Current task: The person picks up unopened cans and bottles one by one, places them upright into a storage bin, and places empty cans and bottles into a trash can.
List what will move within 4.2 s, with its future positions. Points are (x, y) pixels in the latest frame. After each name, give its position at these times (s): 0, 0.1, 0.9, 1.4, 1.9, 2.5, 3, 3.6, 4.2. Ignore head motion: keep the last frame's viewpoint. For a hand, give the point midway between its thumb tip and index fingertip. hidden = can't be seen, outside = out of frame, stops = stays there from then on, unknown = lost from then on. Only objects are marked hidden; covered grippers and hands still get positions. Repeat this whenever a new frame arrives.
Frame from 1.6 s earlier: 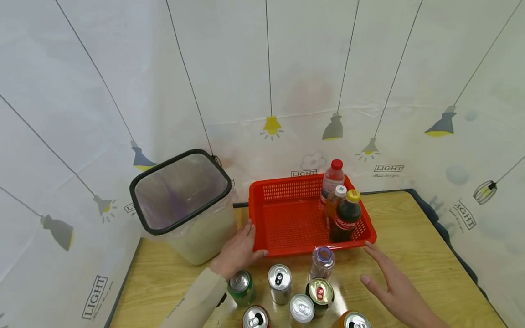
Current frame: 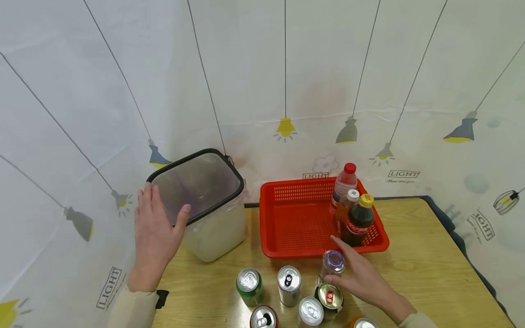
clear plastic bottle with purple neck: (331, 268) (331, 268) (339, 259) (347, 230) (292, 189) (226, 173) (221, 179) hidden hidden
left hand: (179, 194) (173, 197) (176, 204) unknown
right hand: (325, 252) (324, 252) (329, 250) (337, 220) (289, 180) (223, 165) (218, 176) (249, 179) (319, 223)

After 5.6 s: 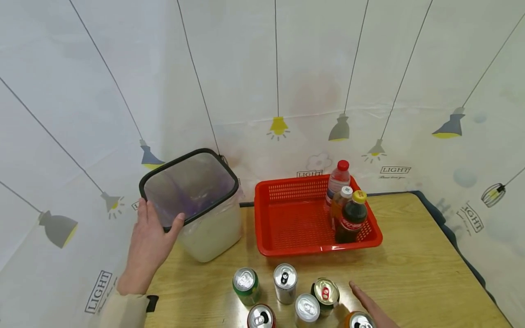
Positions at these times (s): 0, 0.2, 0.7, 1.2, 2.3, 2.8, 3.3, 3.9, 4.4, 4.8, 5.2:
orange soda can: (357, 321) (357, 321) (358, 320) (361, 315) (288, 197) (229, 160) (210, 174) (200, 195) (193, 211) stops
right hand: (350, 301) (348, 302) (345, 308) (348, 301) (287, 189) (229, 153) (208, 173) (205, 180) (232, 180) (269, 207) (297, 231)

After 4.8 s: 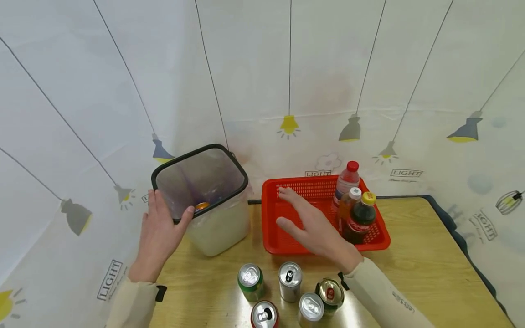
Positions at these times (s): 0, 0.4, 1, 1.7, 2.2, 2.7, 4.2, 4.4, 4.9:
red soda can: (264, 316) (264, 316) (264, 316) (264, 316) (265, 316) (263, 314) (182, 180) (183, 182) (185, 191)
left hand: (179, 197) (180, 202) (222, 249) (271, 299) (274, 304) (273, 304) (187, 169) (189, 170) (194, 181)
right hand: (277, 205) (304, 231) (329, 237) (336, 241) (337, 243) (339, 243) (339, 248) stops

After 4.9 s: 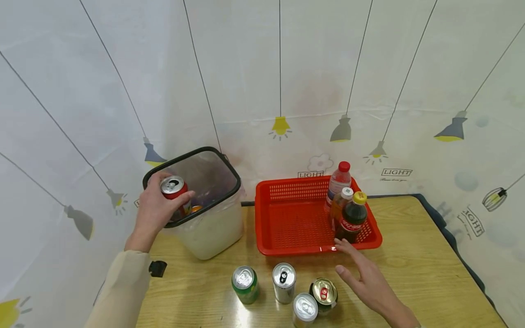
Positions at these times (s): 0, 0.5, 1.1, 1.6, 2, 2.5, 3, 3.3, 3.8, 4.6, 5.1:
green and white can with gold top and red tab: (323, 296) (323, 296) (323, 296) (323, 296) (323, 296) (323, 296) (323, 296) (323, 296) (324, 293) (338, 271) (315, 208)
left hand: (186, 183) (185, 182) (242, 223) (262, 237) (265, 230) (266, 233) stops
right hand: (331, 249) (332, 249) (332, 250) (332, 253) (331, 256) (329, 273) (319, 283) (315, 283) (313, 288) (332, 259) (310, 202)

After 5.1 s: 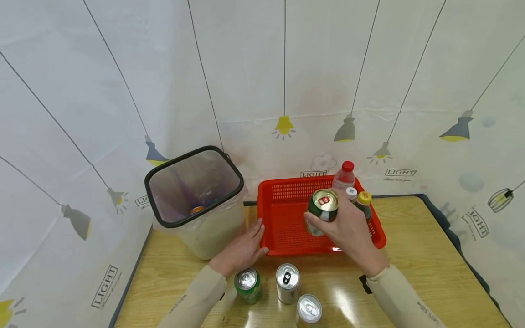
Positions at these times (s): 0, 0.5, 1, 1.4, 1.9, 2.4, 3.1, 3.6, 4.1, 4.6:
green and white can with gold top and red tab: (321, 210) (303, 186) (309, 191) (311, 192) (310, 192) (317, 195) stops
right hand: (314, 202) (301, 180) (308, 185) (312, 189) (311, 191) (300, 192) (305, 213) (319, 237) (316, 264) (303, 288)

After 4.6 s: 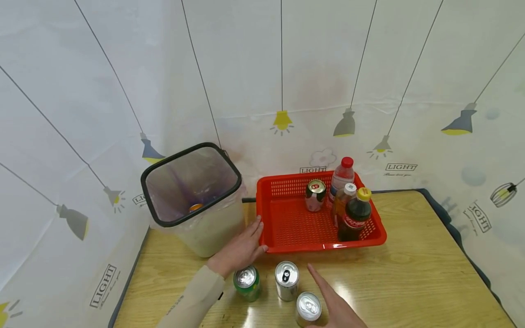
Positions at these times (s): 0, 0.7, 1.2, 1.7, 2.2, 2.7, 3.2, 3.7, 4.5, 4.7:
slim yellowish can with silver top: (308, 310) (310, 307) (316, 304) (320, 301) (329, 283) (336, 240) (323, 211) (316, 208) stops
right hand: (302, 286) (296, 291) (303, 293) (307, 291) (316, 272) (323, 227) (314, 198) (307, 198) (311, 201) (314, 200)

